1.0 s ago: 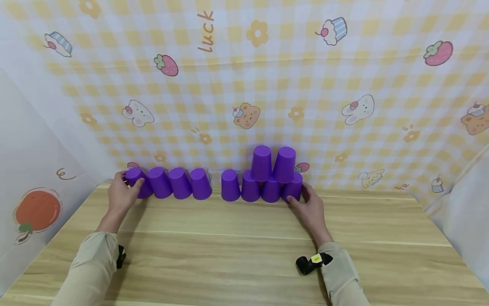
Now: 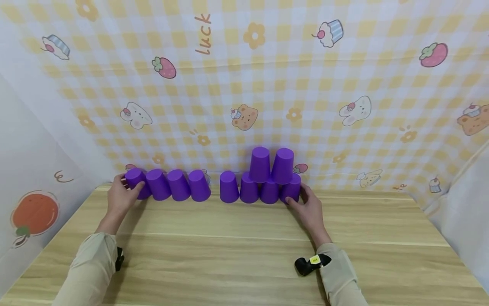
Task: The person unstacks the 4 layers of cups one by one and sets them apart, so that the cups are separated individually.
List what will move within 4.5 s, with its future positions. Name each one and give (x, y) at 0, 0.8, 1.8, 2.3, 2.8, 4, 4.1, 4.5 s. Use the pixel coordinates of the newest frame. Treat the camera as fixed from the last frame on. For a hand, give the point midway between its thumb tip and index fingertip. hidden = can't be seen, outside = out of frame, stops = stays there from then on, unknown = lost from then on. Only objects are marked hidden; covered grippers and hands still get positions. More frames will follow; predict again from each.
purple plastic cup: (260, 164) (260, 164) (260, 164) (260, 164) (260, 165) (240, 159) (236, 158) (223, 157)
left hand: (127, 178) (149, 152) (239, 157) (256, 155) (258, 156) (236, 150) (232, 149) (218, 148)

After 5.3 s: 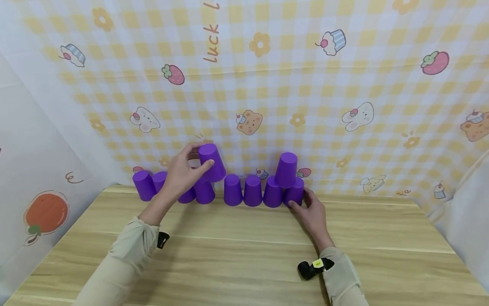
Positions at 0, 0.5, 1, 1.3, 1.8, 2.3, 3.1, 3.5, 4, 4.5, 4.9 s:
purple plastic cup: (212, 162) (198, 163) (184, 164) (176, 168) (165, 172) (157, 177) (149, 188) (147, 196) (146, 202) stops
left hand: (206, 153) (191, 154) (176, 156) (167, 159) (156, 164) (148, 170) (140, 182) (136, 190) stops

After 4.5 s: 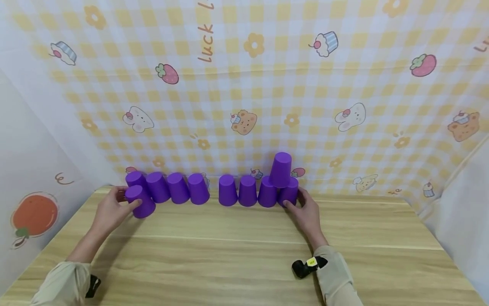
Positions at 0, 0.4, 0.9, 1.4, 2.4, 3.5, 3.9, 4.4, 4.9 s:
purple plastic cup: (280, 169) (280, 169) (280, 169) (280, 169) (280, 169) (281, 168) (281, 169) (279, 167) (266, 160)
left hand: (129, 196) (128, 194) (128, 180) (161, 169) (248, 161) (277, 162) (279, 161) (278, 158) (260, 152)

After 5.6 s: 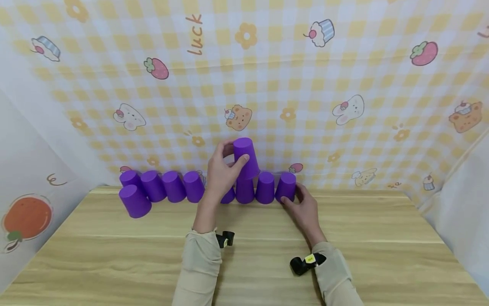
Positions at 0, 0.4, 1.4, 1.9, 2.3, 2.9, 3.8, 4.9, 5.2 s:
purple plastic cup: (247, 158) (235, 158) (203, 160) (185, 170) (168, 180) (155, 189) (160, 199) (160, 201) (158, 203)
left hand: (239, 148) (227, 148) (195, 150) (175, 162) (160, 171) (147, 185) (149, 194) (144, 192) (154, 186)

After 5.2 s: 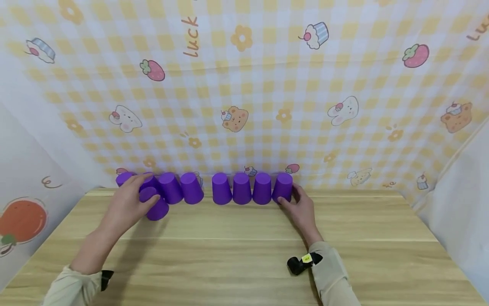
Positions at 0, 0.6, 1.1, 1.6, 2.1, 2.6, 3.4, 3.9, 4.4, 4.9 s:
purple plastic cup: (222, 189) (222, 189) (222, 189) (222, 188) (221, 190) (208, 197) (183, 207) (180, 205) (177, 204) (176, 203)
left hand: (151, 187) (195, 187) (213, 183) (218, 180) (217, 182) (205, 189) (178, 200) (173, 200) (171, 198) (168, 196)

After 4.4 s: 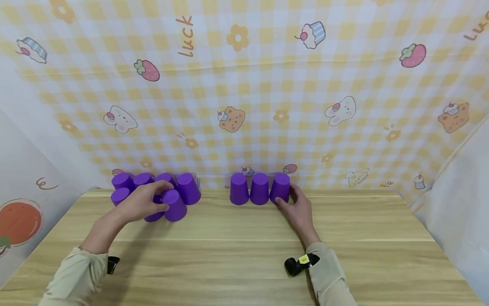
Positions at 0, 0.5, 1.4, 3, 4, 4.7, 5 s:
purple plastic cup: (239, 189) (239, 189) (239, 189) (240, 189) (239, 189) (230, 195) (220, 199)
left hand: (167, 199) (164, 197) (164, 193) (236, 180) (236, 181) (227, 187) (216, 190)

